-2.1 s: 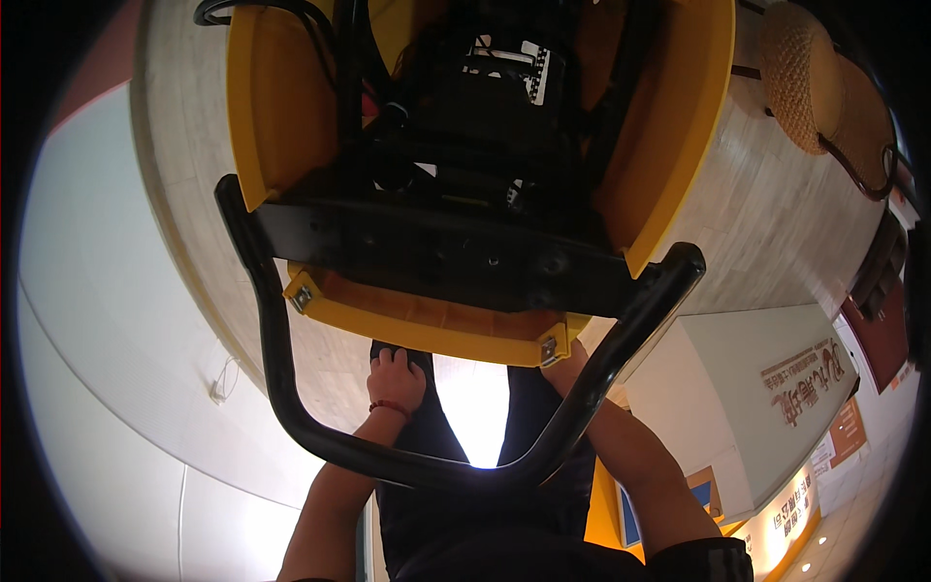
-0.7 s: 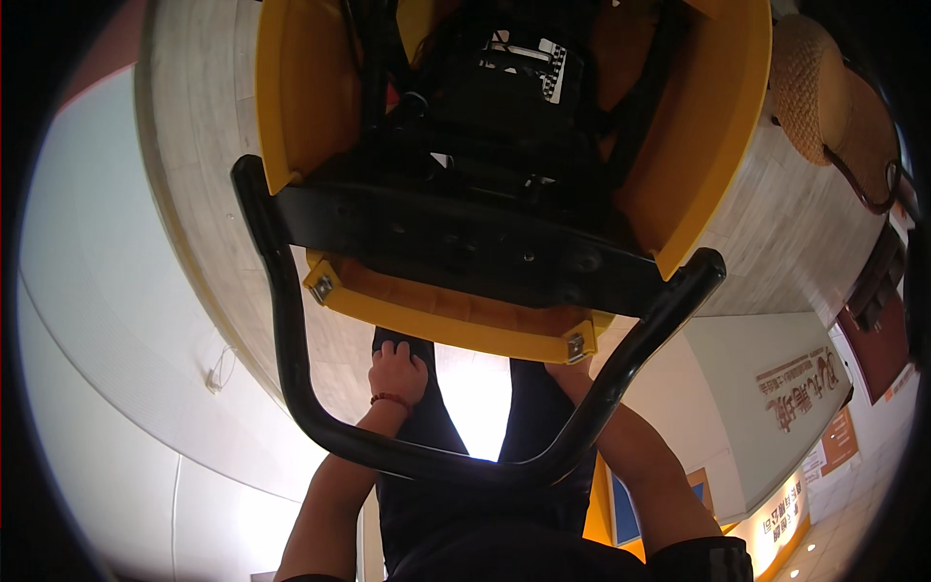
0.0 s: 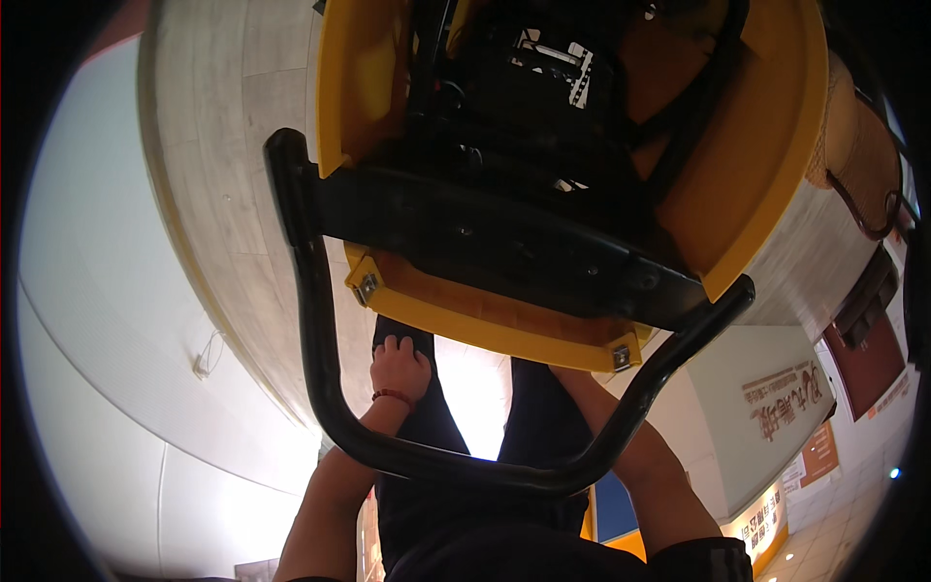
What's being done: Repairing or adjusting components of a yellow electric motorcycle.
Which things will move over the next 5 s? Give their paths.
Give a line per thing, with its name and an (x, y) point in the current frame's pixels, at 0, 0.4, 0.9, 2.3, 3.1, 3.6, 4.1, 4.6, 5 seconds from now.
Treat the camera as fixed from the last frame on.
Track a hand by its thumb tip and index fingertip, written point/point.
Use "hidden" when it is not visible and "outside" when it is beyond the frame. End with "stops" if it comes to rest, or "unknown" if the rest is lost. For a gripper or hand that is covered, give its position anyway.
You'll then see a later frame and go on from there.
left hand: (416, 354)/(407, 346) (416, 355)/(407, 349) (413, 353)/(403, 346) (367, 322)/(362, 301) (347, 301)/(341, 285) (373, 378)/(376, 350) (331, 402)/(324, 389) (298, 428)/(300, 418) (259, 422)/(256, 419)
right hand: (551, 329)/(553, 325) (571, 321)/(574, 315) (721, 258)/(720, 246) (531, 352)/(530, 336) (468, 379)/(490, 361) (463, 435)/(459, 422) (493, 455)/(498, 436) (433, 453)/(430, 442) (428, 452)/(424, 447)

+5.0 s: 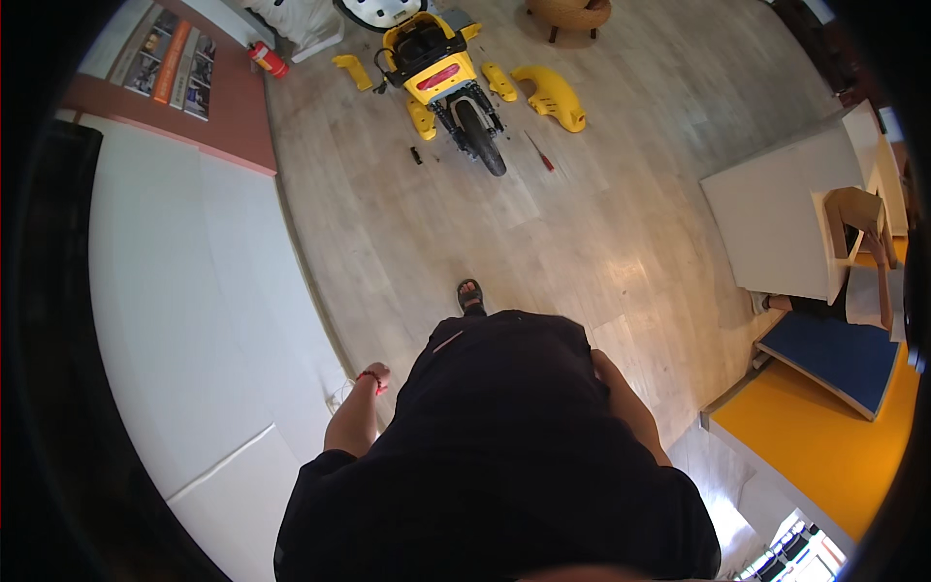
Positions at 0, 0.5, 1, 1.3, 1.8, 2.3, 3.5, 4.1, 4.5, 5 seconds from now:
left hand: (384, 381)/(383, 384) (577, 346)/(580, 341) (593, 385)/(592, 383) (541, 403)/(546, 398) (502, 443)/(498, 436) (514, 439)/(513, 429) (496, 433)/(499, 422) stops
right hand: (579, 358)/(575, 360) (626, 402)/(625, 400) (616, 392)/(613, 392) (624, 383)/(621, 383) (617, 398)/(619, 397) (632, 383)/(629, 381) (625, 391)/(624, 391) (625, 394)/(623, 393) (632, 390)/(632, 395) (634, 376)/(631, 377)

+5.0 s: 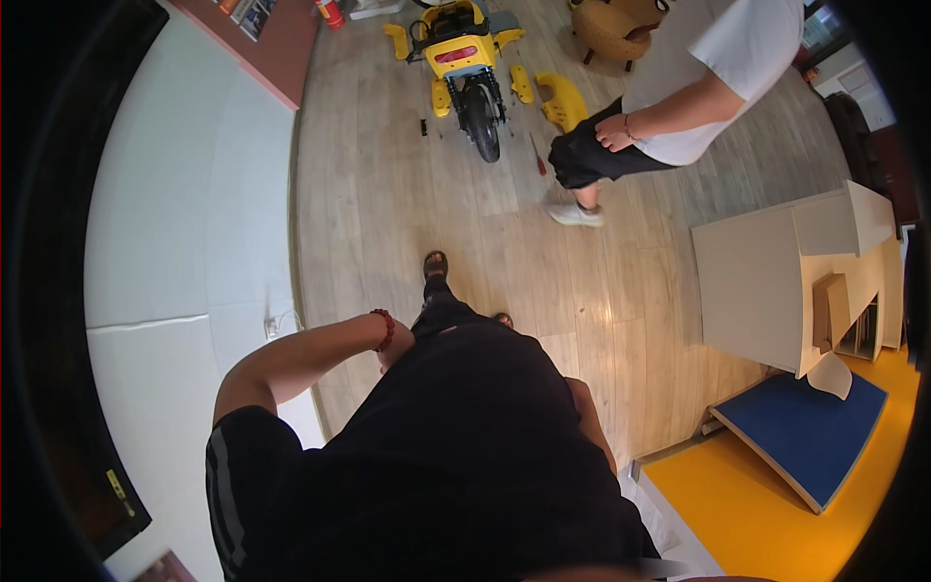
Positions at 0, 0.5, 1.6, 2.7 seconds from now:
left hand: (392, 371)/(398, 363) (377, 368)/(386, 359) (353, 349)/(365, 345) (273, 262)/(284, 262)
right hand: (561, 381)/(559, 382) (555, 390)/(554, 393) (552, 331)/(551, 330) (456, 203)/(457, 206)

